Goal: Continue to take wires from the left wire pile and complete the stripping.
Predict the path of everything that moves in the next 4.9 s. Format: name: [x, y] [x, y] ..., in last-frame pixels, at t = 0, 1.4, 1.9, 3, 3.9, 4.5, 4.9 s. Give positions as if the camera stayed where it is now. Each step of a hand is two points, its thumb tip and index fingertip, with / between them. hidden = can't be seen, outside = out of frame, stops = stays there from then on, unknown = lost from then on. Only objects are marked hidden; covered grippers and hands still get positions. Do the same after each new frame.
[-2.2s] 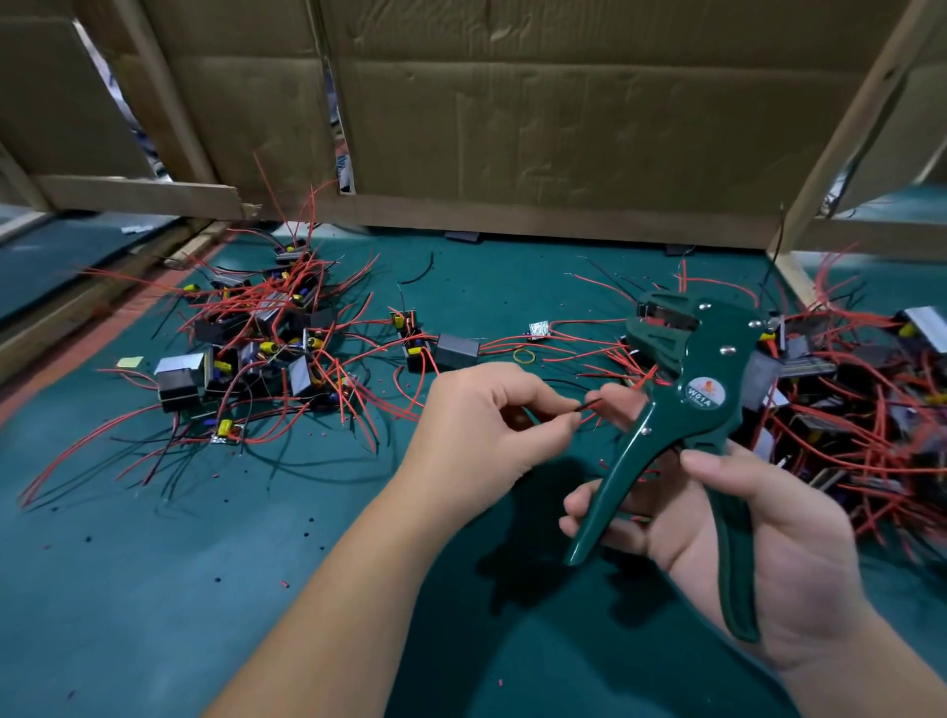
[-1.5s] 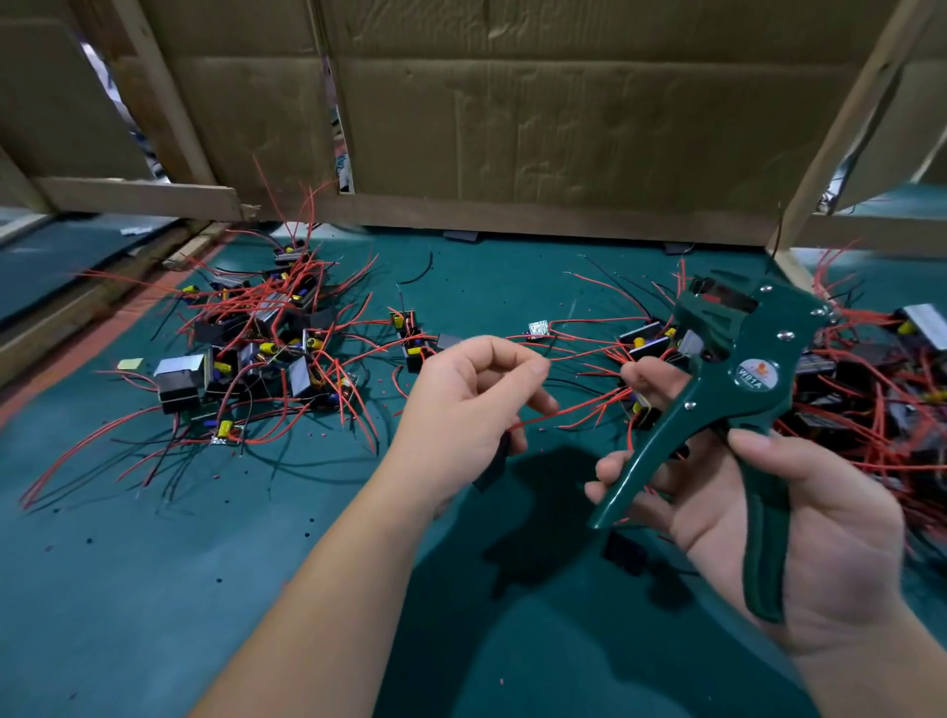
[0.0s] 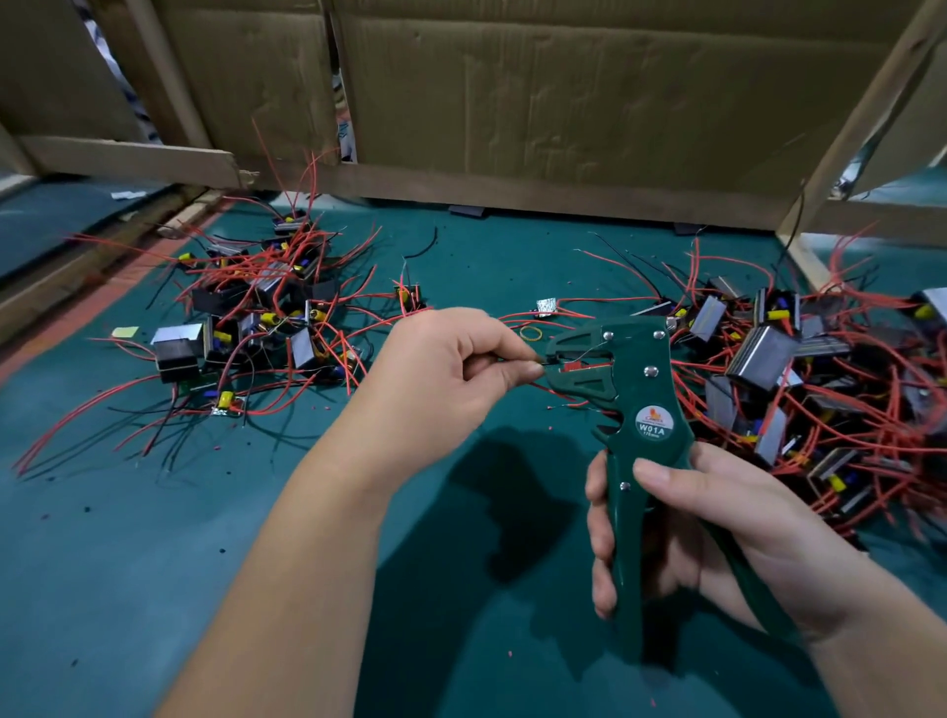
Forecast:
green wire stripper: [648, 441] [673, 411] [648, 430] [667, 416] [838, 360] [762, 378] [719, 388]
black module with red wires: hidden [477, 424] [475, 419] [530, 408] [716, 380] [868, 357] [868, 357]
black module with red wires: hidden hidden hidden hidden [420, 327] [438, 336] [573, 344]
left hand: [538, 365]/[537, 372] [540, 344]/[538, 352] [538, 338]/[543, 345] [463, 258]/[541, 299] [401, 351]/[421, 335] [441, 313]/[444, 311] [505, 424]/[595, 367]
right hand: [631, 485]/[580, 493] [677, 435]/[598, 430] [650, 477]/[563, 466] [666, 471]/[560, 433] [757, 394]/[747, 325] [722, 423]/[673, 353] [765, 407]/[604, 342]

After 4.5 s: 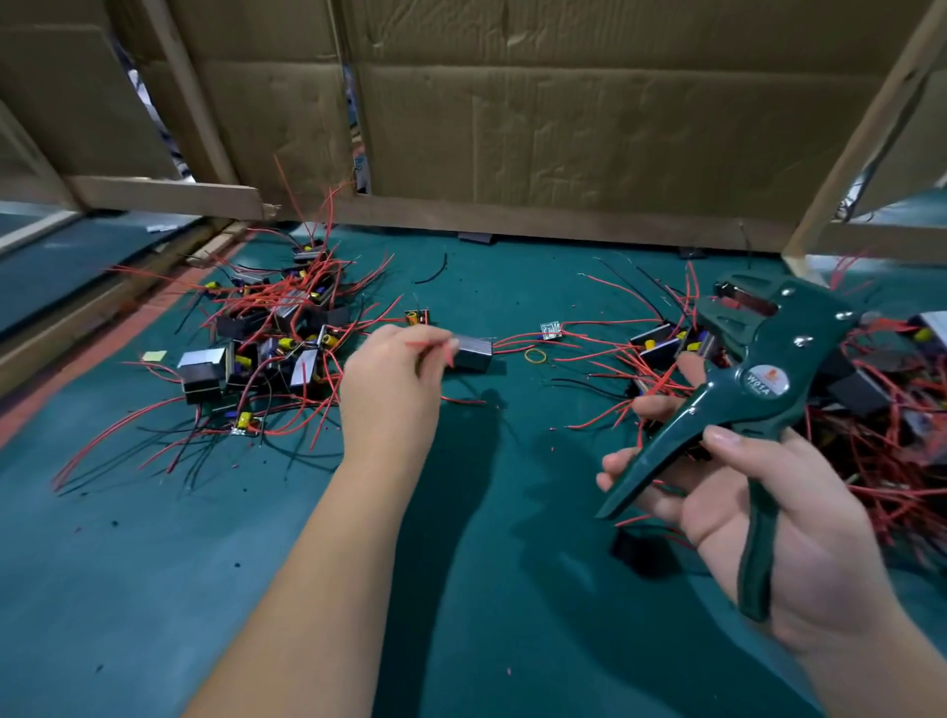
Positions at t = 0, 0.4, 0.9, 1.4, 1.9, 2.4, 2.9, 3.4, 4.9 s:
green wire stripper: [749, 403] [703, 413] [684, 424] [633, 447] [638, 450] [642, 445] [642, 451] [640, 457] [632, 457]
black module with red wires: [444, 360] [567, 369] [570, 386] [542, 397] [523, 402] [506, 404] [483, 376] stops
left hand: [447, 338]/[450, 335] [504, 445]/[588, 392] [539, 359]/[562, 376] [541, 349]/[551, 341] [535, 335]/[549, 342] [539, 343]/[546, 355] [541, 361]/[549, 364] [532, 364]/[542, 365] [526, 362]/[545, 366]
right hand: [709, 446]/[666, 377] [741, 432]/[597, 367] [701, 469]/[570, 406] [633, 514]/[539, 417] [635, 514]/[540, 419] [638, 460]/[542, 443] [641, 465]/[546, 464] [628, 463]/[578, 493] [635, 493]/[562, 490]

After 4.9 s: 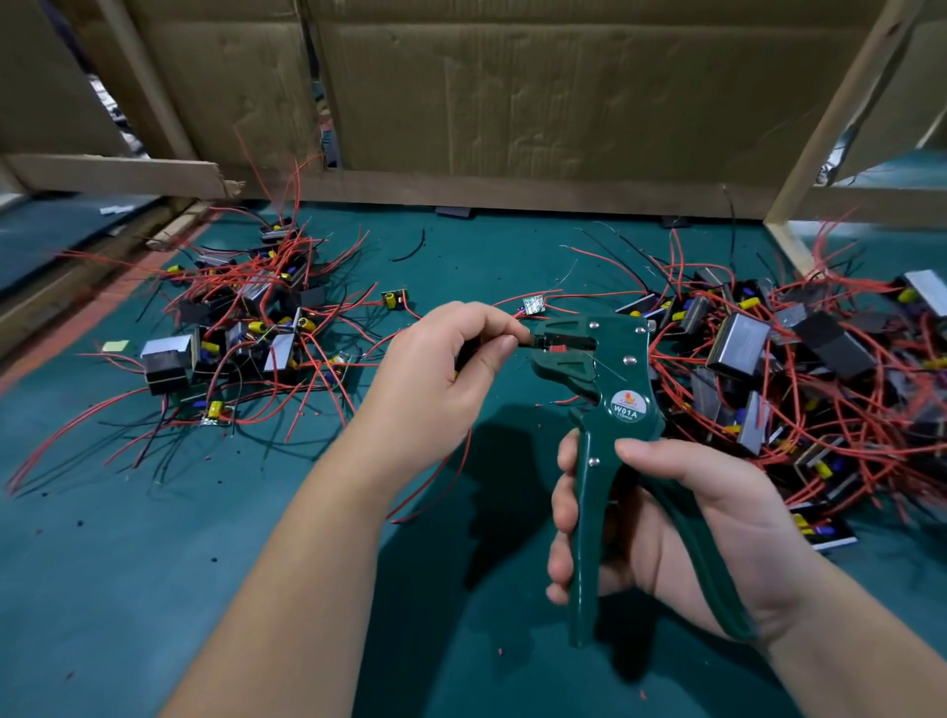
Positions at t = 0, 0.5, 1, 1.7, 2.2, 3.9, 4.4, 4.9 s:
green wire stripper: [620, 429] [634, 427] [611, 422] [762, 357] [644, 406] [635, 410] [635, 421] [635, 431]
black module with red wires: [466, 354] [474, 355] [526, 385] hidden hidden hidden hidden hidden
black module with red wires: [445, 331] [445, 331] [445, 331] [445, 331] [445, 352] [476, 409] [457, 429] [456, 434]
left hand: [508, 336]/[528, 339] [513, 342]/[534, 342] [453, 279]/[573, 310] [367, 362]/[360, 318] [456, 349]/[450, 313] [521, 304]/[544, 340] [520, 330]/[510, 391] [523, 338]/[512, 399]
right hand: [624, 466]/[549, 467] [603, 410]/[577, 472] [630, 449]/[512, 436] [763, 391]/[690, 356] [702, 463]/[563, 439] [679, 450]/[558, 403] unknown

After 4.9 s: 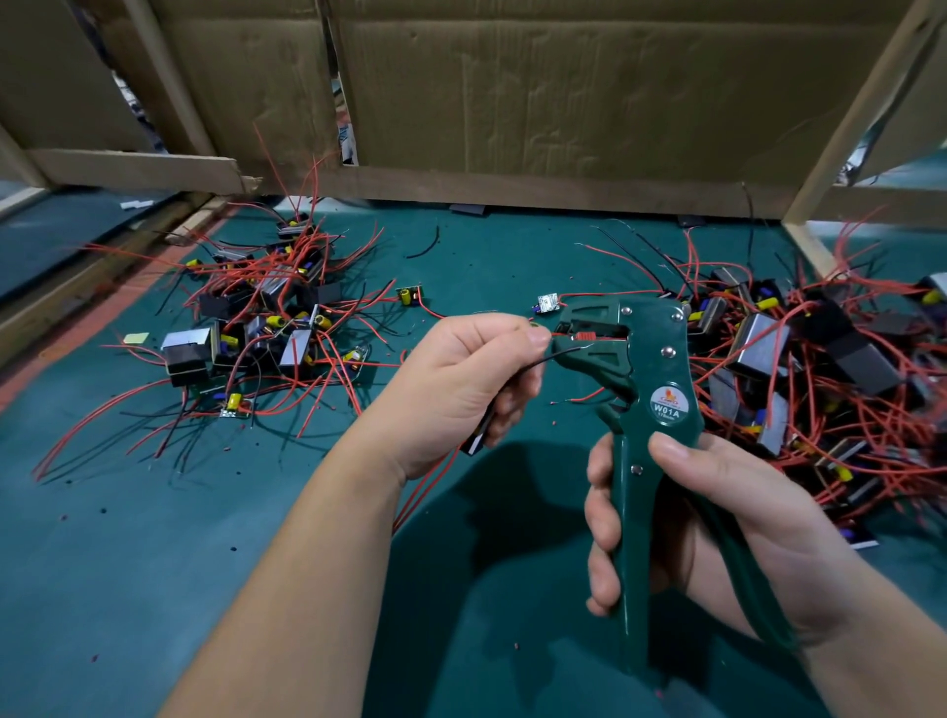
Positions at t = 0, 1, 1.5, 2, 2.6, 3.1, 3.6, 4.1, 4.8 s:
green wire stripper: [658, 428] [660, 411] [647, 428] [671, 428] [664, 407] [773, 364] [727, 380] [710, 387] [716, 384]
black module with red wires: [479, 428] [473, 410] [479, 410] [488, 399] [578, 353] hidden hidden hidden hidden
black module with red wires: [296, 348] [296, 348] [296, 348] [296, 348] [296, 348] [296, 348] [296, 348] [351, 331] [398, 287]
left hand: [543, 334]/[533, 394] [546, 331]/[545, 351] [554, 332]/[547, 347] [518, 269]/[559, 318] [444, 268]/[538, 271] [406, 390]/[404, 333] [419, 313]/[421, 295] [361, 332]/[323, 300] [402, 266]/[410, 242]
right hand: [646, 458]/[580, 480] [691, 443]/[579, 437] [656, 479]/[564, 466] [661, 430]/[602, 486] [627, 456]/[579, 401] [745, 395]/[685, 326] [734, 432]/[645, 324] [725, 448]/[632, 333] [747, 437]/[631, 333]

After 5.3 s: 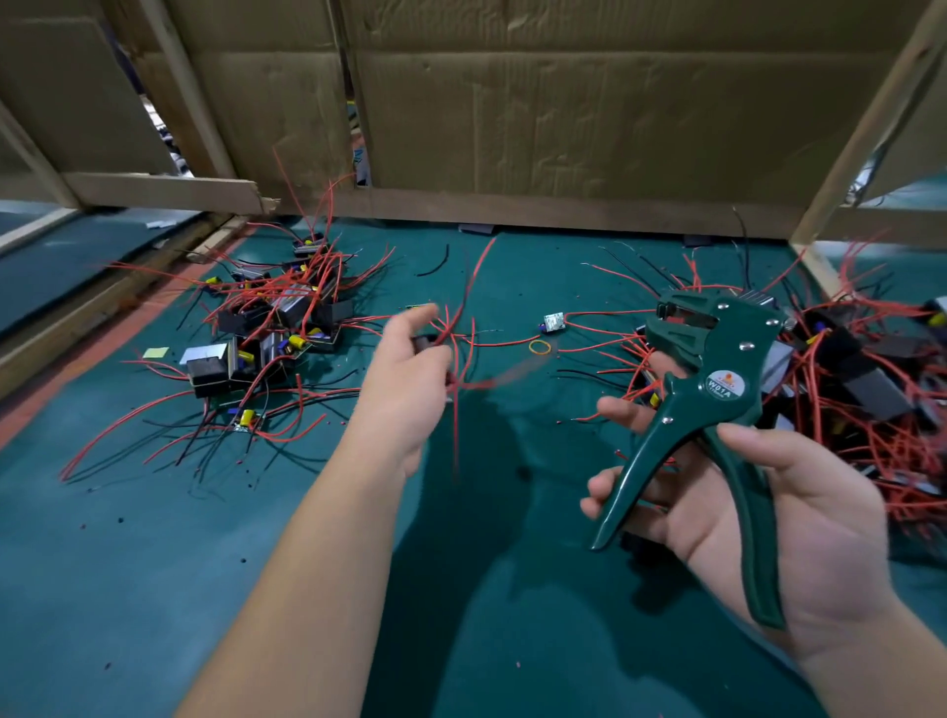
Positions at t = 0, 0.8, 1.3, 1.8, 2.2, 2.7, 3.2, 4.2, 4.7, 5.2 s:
green wire stripper: [709, 407] [708, 408] [711, 407] [734, 400] [706, 409] [733, 399] [749, 393] [653, 454] [677, 426] [645, 446]
black module with red wires: [426, 345] [375, 336] [526, 429] [532, 402] [555, 477] [541, 469] [516, 432] [504, 425] [505, 426] [470, 453]
left hand: [444, 350]/[444, 307] [381, 340]/[381, 297] [556, 361]/[548, 401] [593, 398]/[568, 426] [614, 441]/[592, 407] [599, 395]/[618, 404] [577, 347]/[568, 358] [557, 348]/[555, 357] [518, 318]/[546, 348] [540, 356]/[547, 383]
right hand: [744, 463]/[627, 355] [740, 460]/[628, 357] [754, 448]/[608, 382] [757, 410]/[649, 372] [749, 454]/[592, 390] [774, 434]/[617, 364] [774, 423]/[638, 361] [619, 478]/[575, 490] [675, 424]/[600, 440] [657, 487]/[567, 472]

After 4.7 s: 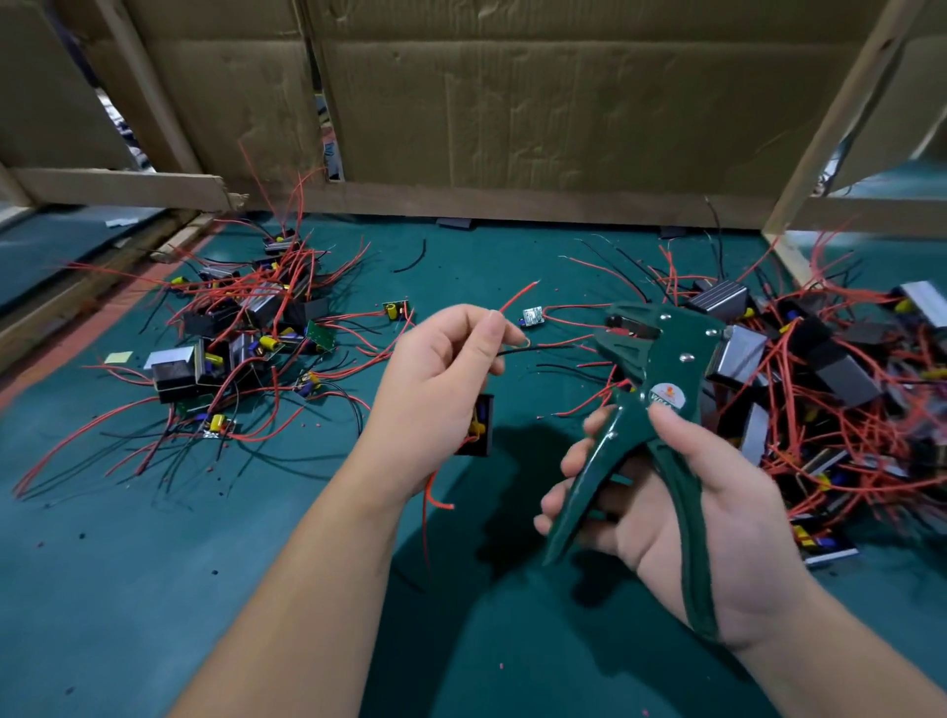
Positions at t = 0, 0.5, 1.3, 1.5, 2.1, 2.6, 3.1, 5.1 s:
green wire stripper: [654, 417] [621, 439] [630, 449] [638, 428] [591, 442] [745, 367] hidden hidden
black module with red wires: [476, 425] [447, 452] [456, 455] [470, 474] [522, 418] hidden hidden hidden
left hand: [494, 312]/[523, 341] [517, 350]/[524, 377] [528, 367]/[527, 389] [520, 377]/[514, 395] [424, 300]/[444, 336] [428, 332]/[424, 314] unknown
right hand: [652, 415]/[578, 433] [634, 481]/[546, 468] [606, 468]/[564, 497] [628, 445]/[573, 460] [617, 498]/[497, 437] [732, 393]/[760, 261] unknown

